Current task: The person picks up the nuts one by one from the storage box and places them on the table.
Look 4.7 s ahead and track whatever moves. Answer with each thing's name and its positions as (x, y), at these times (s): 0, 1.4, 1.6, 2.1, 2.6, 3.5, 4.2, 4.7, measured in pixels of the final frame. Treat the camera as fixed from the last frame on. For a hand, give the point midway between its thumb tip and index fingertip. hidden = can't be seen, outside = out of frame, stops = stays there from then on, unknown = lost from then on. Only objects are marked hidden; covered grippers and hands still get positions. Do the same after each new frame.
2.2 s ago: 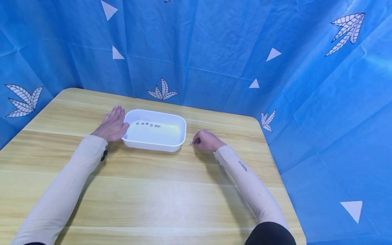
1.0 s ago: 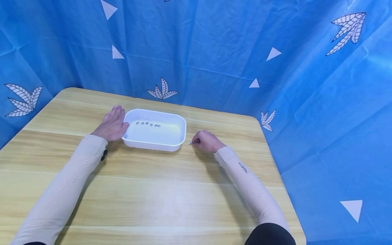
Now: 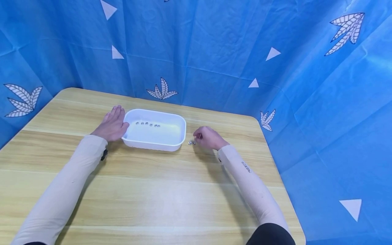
right hand: (192, 138) (168, 119) (164, 118) (156, 118) (153, 121) (148, 123) (147, 124) (146, 126)

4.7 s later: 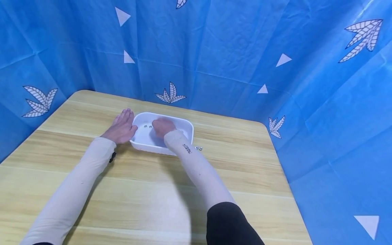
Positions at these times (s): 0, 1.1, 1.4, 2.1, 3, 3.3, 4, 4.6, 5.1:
small silver nut: hidden hidden hidden hidden (150, 122) (150, 120) (152, 118) (154, 116) (159, 116)
right hand: (154, 129) (151, 130) (150, 130) (147, 126) (146, 121) (146, 120) (148, 118) (151, 116) (155, 116)

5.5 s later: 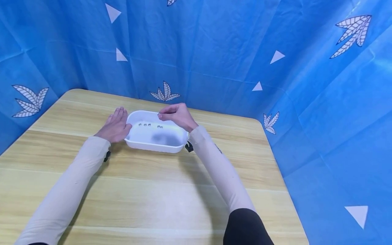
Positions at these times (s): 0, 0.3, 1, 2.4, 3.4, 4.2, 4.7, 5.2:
small silver nut: (158, 115) (167, 116) (178, 122) (199, 137) (199, 146) stops
right hand: (156, 115) (164, 116) (174, 122) (197, 138) (196, 147) (196, 148) (197, 147) (198, 133)

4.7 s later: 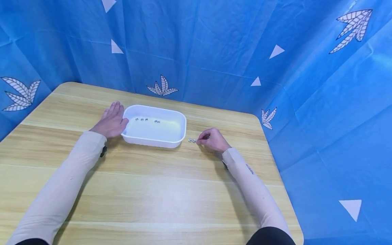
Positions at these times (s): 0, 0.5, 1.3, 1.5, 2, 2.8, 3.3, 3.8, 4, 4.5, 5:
right hand: (195, 142) (196, 128) (174, 117) (169, 116) (158, 113) (148, 113) (138, 116) (135, 119) (133, 120) (131, 120) (133, 123)

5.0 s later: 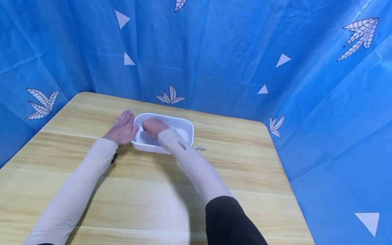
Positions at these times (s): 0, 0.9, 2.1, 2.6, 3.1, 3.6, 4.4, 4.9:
right hand: (142, 131) (144, 130) (149, 134) (149, 134) (150, 133) (146, 132) (144, 129) (144, 127)

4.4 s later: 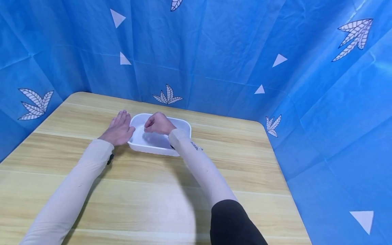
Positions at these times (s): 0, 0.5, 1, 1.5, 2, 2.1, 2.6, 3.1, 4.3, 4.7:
small silver nut: (145, 130) (145, 129) (146, 126) (147, 124) (149, 122) (149, 122) (155, 123) (163, 124) (182, 129) (187, 130)
right hand: (141, 130) (141, 128) (142, 126) (143, 124) (145, 121) (146, 122) (151, 122) (160, 124) (179, 128) (184, 130)

